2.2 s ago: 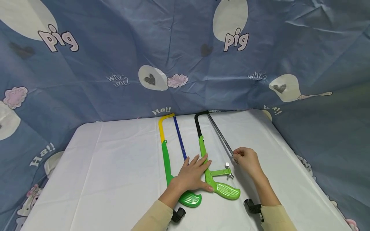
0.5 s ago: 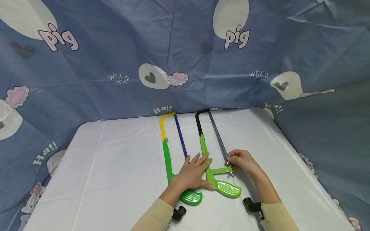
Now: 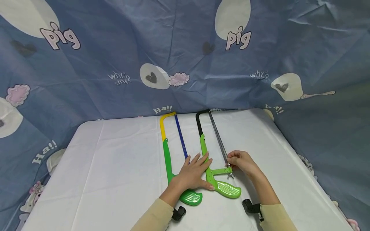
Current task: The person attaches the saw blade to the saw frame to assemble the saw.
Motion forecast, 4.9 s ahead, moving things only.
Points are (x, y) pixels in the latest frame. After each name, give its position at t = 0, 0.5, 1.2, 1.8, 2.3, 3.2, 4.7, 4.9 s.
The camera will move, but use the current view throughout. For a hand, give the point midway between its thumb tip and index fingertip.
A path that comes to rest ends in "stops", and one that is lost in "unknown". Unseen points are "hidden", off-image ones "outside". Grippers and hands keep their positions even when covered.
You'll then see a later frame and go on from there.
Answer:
right hand: (223, 159) (223, 159) (225, 162) (226, 166) (226, 175) stops

